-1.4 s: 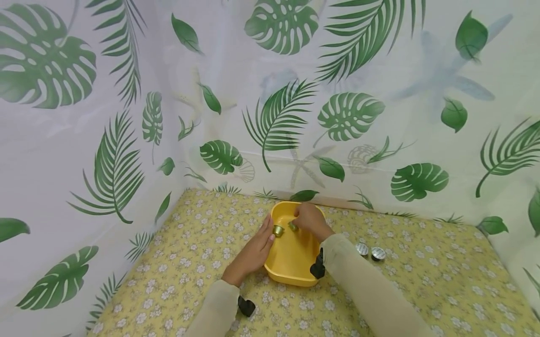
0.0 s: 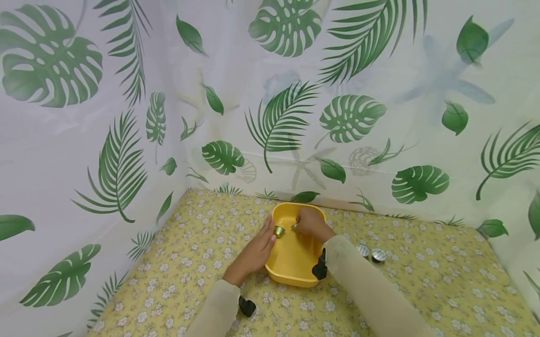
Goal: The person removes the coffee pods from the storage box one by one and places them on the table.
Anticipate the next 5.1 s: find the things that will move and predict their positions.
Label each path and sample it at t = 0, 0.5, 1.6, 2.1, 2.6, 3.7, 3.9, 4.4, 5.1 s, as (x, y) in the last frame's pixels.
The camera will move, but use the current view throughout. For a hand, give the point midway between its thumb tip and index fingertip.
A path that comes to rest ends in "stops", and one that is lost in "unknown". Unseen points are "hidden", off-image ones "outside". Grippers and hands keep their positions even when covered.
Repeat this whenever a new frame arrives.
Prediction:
green coffee pod with silver lid: (294, 226) (297, 223) (303, 223) (308, 224) (311, 230) (333, 243) (337, 246) (349, 255) (363, 263)
right hand: (306, 223) (309, 220) (307, 220) (312, 222) (314, 226) (333, 236) (337, 239) (347, 247) (360, 256)

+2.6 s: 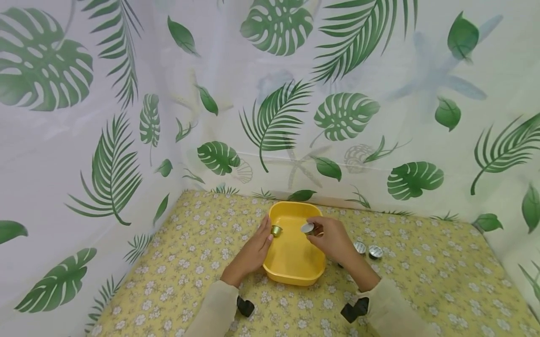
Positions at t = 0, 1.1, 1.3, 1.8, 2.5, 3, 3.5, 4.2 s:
green coffee pod with silver lid: (308, 228) (329, 241) (333, 244) (346, 253) (360, 261) (366, 264) (365, 267) (363, 268)
right hand: (311, 224) (330, 234) (334, 237) (344, 244) (357, 253) (363, 258) stops

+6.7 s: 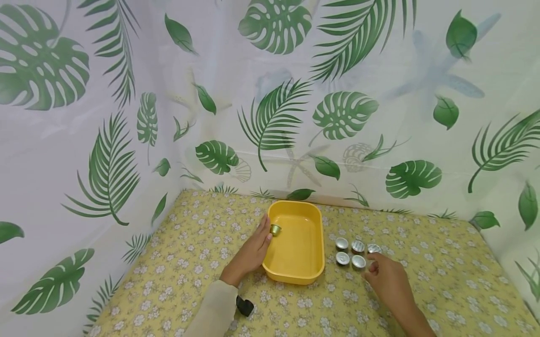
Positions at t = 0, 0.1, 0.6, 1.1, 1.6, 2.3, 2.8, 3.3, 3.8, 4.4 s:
right hand: (364, 259) (363, 258) (357, 254) (348, 250) (337, 239) (319, 235) (305, 233) (296, 229) (290, 224) (286, 221)

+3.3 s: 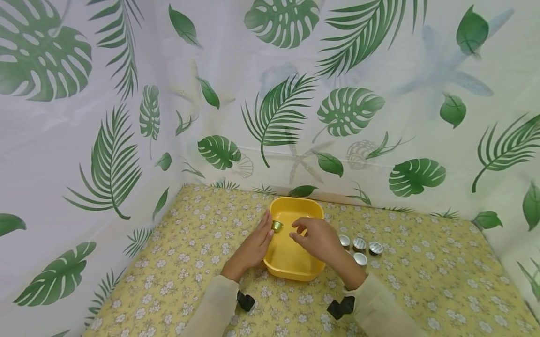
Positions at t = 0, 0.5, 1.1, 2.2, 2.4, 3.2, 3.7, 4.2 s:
right hand: (298, 226) (292, 221) (288, 218) (285, 216) (285, 218) (286, 222) (284, 224) (283, 226)

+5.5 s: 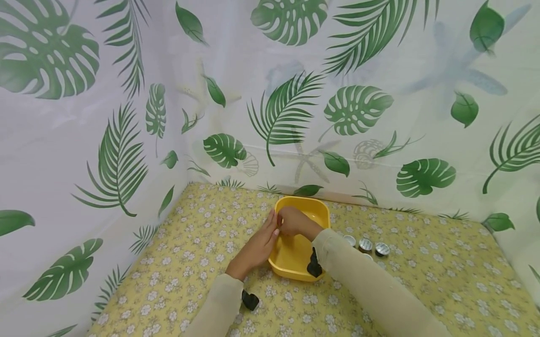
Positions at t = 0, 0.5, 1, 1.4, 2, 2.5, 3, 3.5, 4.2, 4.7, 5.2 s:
green coffee pod with silver lid: hidden (283, 221) (286, 222) (288, 222) (293, 223) (297, 224) (303, 224) (307, 225) (317, 227) (324, 232) (334, 240)
right hand: (288, 223) (289, 223) (293, 221) (295, 221) (300, 222) (301, 223) (306, 222) (310, 222) (319, 223) (325, 228) (334, 233)

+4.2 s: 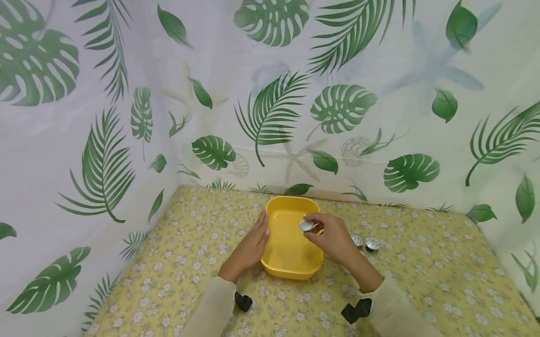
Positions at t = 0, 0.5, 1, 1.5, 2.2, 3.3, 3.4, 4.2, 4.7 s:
green coffee pod with silver lid: (307, 226) (314, 230) (324, 237) (334, 245) (350, 254) (376, 260) stops
right hand: (309, 222) (315, 226) (324, 231) (333, 237) (347, 246) (372, 253) (373, 254) (373, 258) (371, 258)

